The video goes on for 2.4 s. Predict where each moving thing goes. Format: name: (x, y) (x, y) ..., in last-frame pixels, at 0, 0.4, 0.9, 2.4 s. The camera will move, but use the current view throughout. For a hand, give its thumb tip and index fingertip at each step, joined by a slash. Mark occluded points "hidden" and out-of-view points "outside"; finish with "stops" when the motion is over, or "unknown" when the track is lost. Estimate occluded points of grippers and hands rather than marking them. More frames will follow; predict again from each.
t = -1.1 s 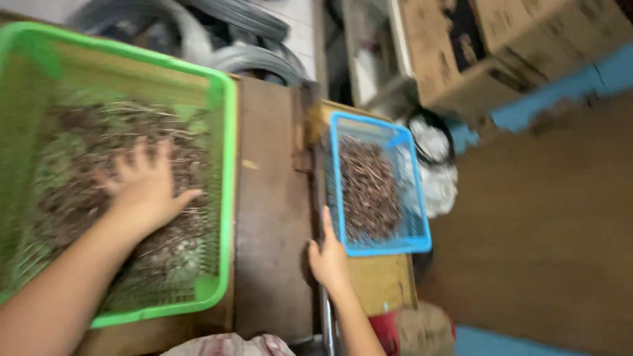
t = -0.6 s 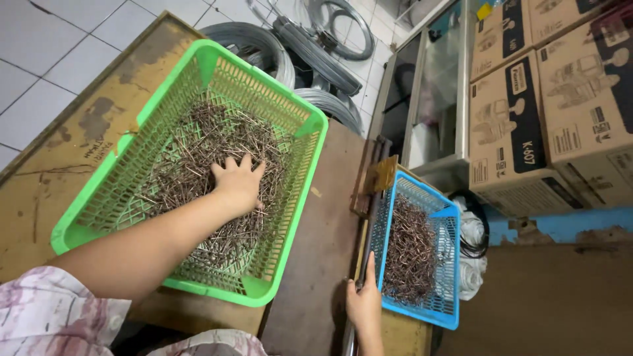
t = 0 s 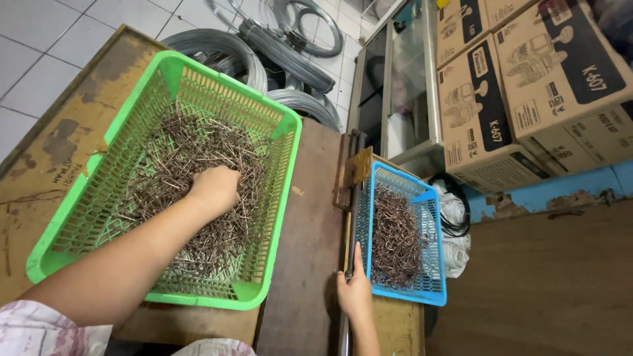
small bunch of copper-colored nails: (235, 183) (230, 171) (231, 165) (244, 170)
left hand: (230, 193)/(235, 186) (237, 179)/(236, 179) (244, 166)/(247, 165) (257, 180)/(253, 170)

